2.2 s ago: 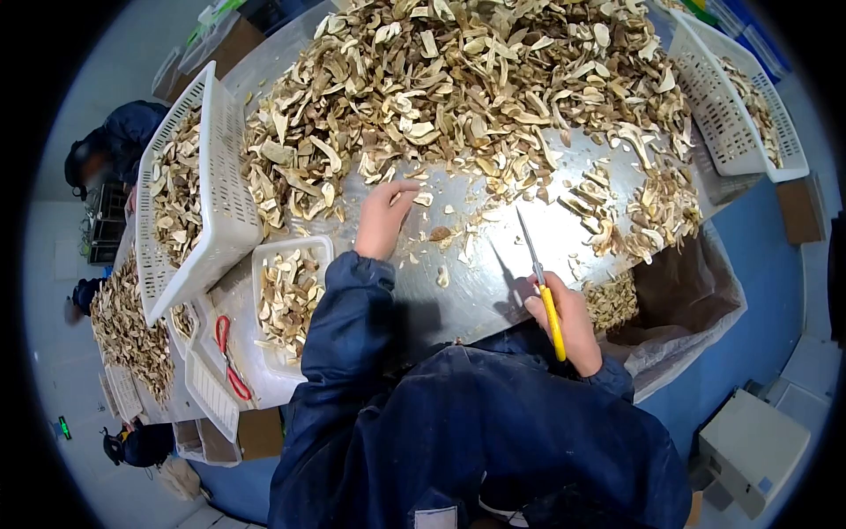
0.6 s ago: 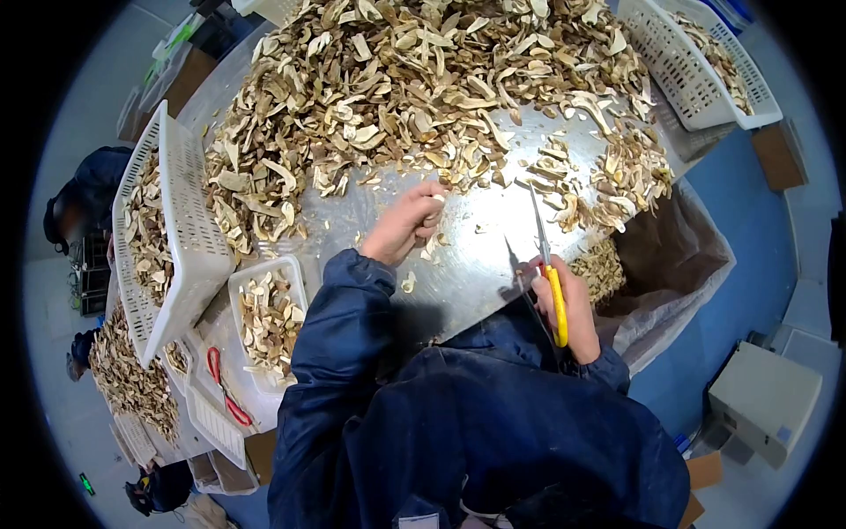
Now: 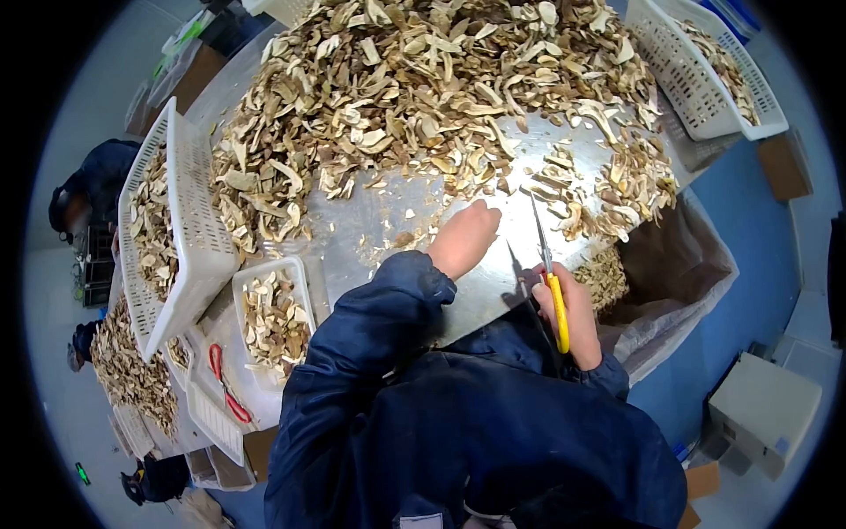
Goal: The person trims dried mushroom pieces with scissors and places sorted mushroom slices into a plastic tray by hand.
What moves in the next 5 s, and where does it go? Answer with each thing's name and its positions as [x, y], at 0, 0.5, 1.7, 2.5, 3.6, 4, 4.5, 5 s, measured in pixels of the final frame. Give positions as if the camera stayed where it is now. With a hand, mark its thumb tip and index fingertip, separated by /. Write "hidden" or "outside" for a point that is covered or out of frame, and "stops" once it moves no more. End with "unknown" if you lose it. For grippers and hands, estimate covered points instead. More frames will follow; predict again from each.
scissors with red and yellow handles: [549, 270] [506, 282] [517, 270] [548, 279] [438, 299] stops
handful of dried mushroom slices: hidden hidden hidden hidden hidden hidden [383, 233] [364, 236]
left hand: [493, 236]/[489, 227] [438, 209]/[437, 209] [429, 288]/[392, 239] [500, 142]/[472, 99] [332, 234]/[352, 204] [375, 226]/[380, 196] [374, 229]/[378, 223] [350, 226]/[361, 216]
right hand: [531, 288]/[540, 277] [489, 308]/[500, 282] [509, 289]/[515, 274] [527, 302]/[523, 279] [432, 208]/[443, 203] [411, 203]/[413, 214] [395, 238]/[398, 237] [407, 219]/[416, 218]

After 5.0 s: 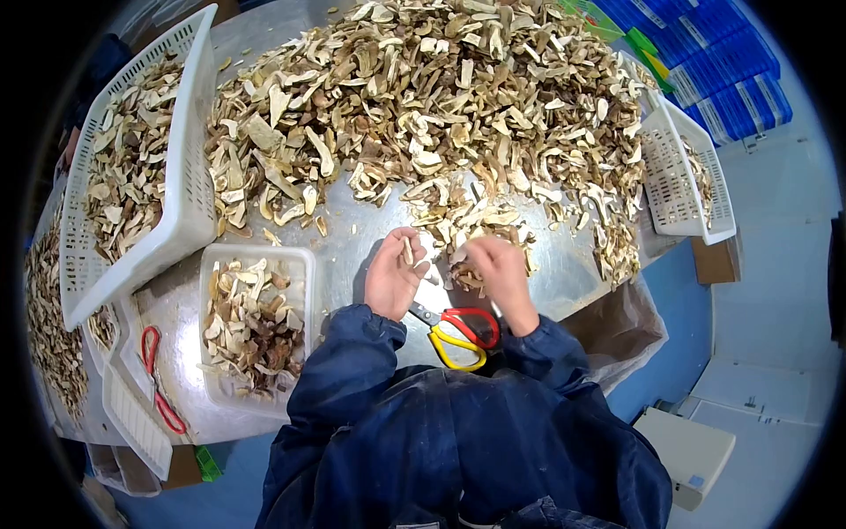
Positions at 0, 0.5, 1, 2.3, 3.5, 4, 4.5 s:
handful of dried mushroom slices: [411, 253] [428, 261] [416, 261] [406, 262] [382, 262] [393, 256] [394, 258]
long dried mushroom slice: hidden hidden [448, 227] [426, 290] stops
left hand: [400, 237]/[412, 231] [408, 235]/[434, 224] [415, 240]/[424, 224] [404, 238]/[418, 229] [374, 230]/[386, 220] [377, 230]/[389, 216] [384, 232]/[397, 215]
right hand: [465, 249]/[466, 250] [458, 230]/[465, 233] [470, 228]/[466, 236] [461, 197]/[458, 188] [441, 185]/[451, 185] [435, 203]/[442, 195] [444, 209]/[446, 201]

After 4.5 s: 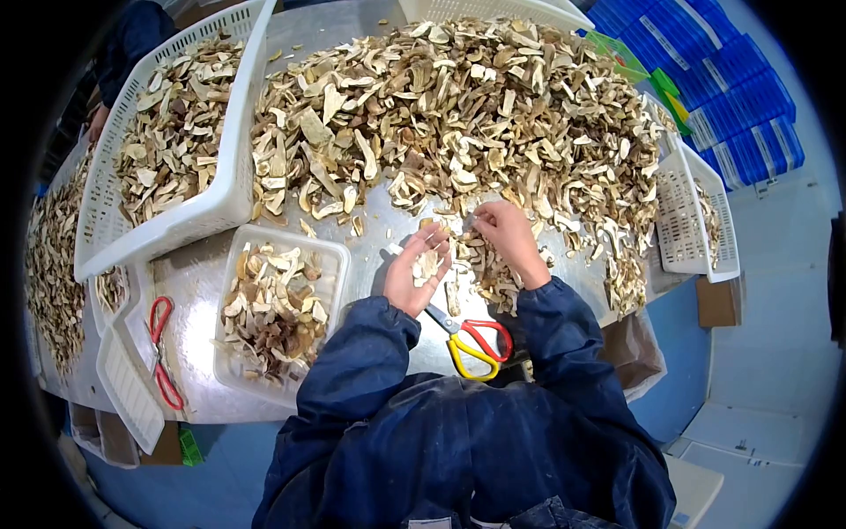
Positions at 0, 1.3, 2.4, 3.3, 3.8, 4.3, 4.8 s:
handful of dried mushroom slices: [426, 264] [425, 266] [441, 279] [446, 285] [452, 287] [450, 280] [459, 281]
left hand: [420, 239]/[433, 225] [419, 234]/[433, 220] [436, 249]/[453, 237] [449, 255]/[460, 256] [455, 257]/[471, 255] [476, 277]/[472, 273] [480, 282]/[477, 283]
right hand: [475, 226]/[477, 219] [460, 229]/[460, 226] [518, 270]/[523, 272] [524, 271]/[530, 262] [513, 274]/[505, 285] [489, 279]/[485, 280] [486, 285]/[486, 288]

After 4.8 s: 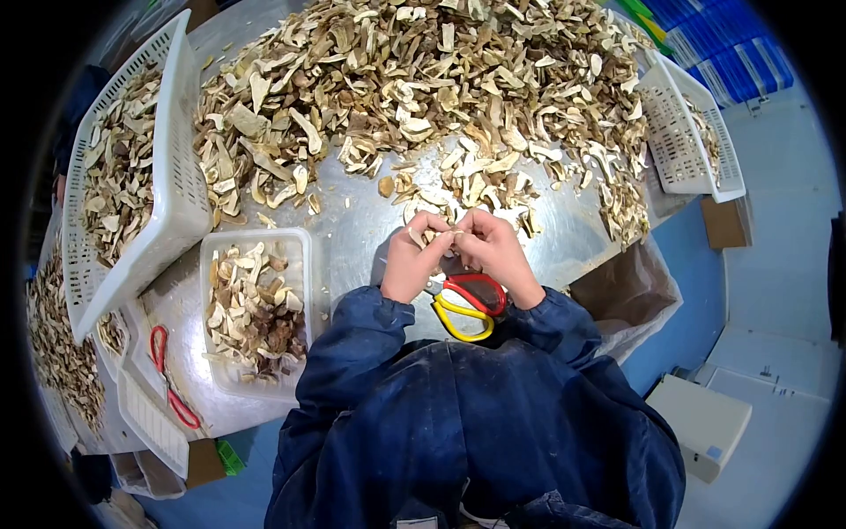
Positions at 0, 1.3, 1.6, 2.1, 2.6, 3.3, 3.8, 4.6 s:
handful of dried mushroom slices: [426, 238] [410, 244] [408, 241] [405, 237] [412, 245] [425, 246] stops
left hand: [449, 235]/[446, 237] [404, 207]/[424, 204] [389, 203]/[414, 197] [397, 204]/[418, 191] [397, 208]/[413, 212] [426, 225]/[440, 212] [428, 226]/[436, 218] [432, 227]/[438, 220]
right hand: [458, 237]/[458, 240] [484, 217]/[500, 217] [458, 198]/[459, 194] [437, 205]/[444, 206] [508, 189]/[525, 185] [517, 195]/[508, 189] [507, 193]/[518, 187] [450, 240]/[453, 262]

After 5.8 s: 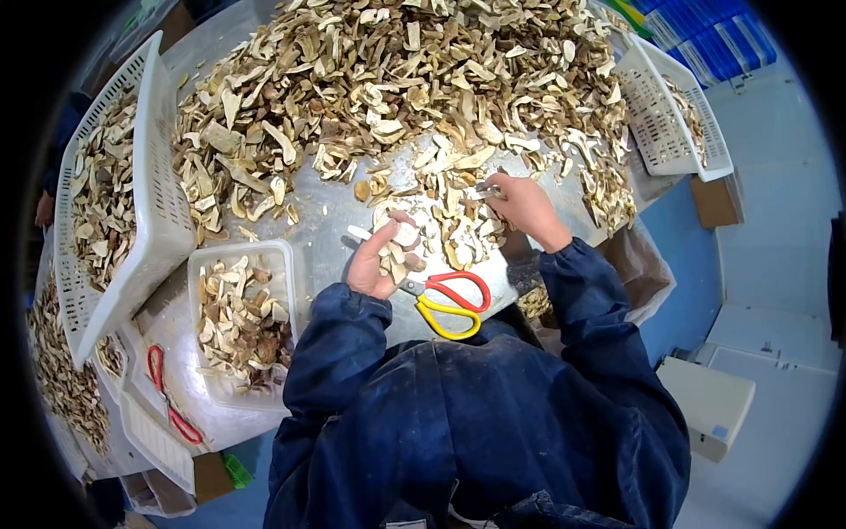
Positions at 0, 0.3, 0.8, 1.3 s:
right hand: [492, 194]/[492, 188] [536, 186]/[525, 179] [467, 222]/[465, 214] [484, 220]/[477, 207]

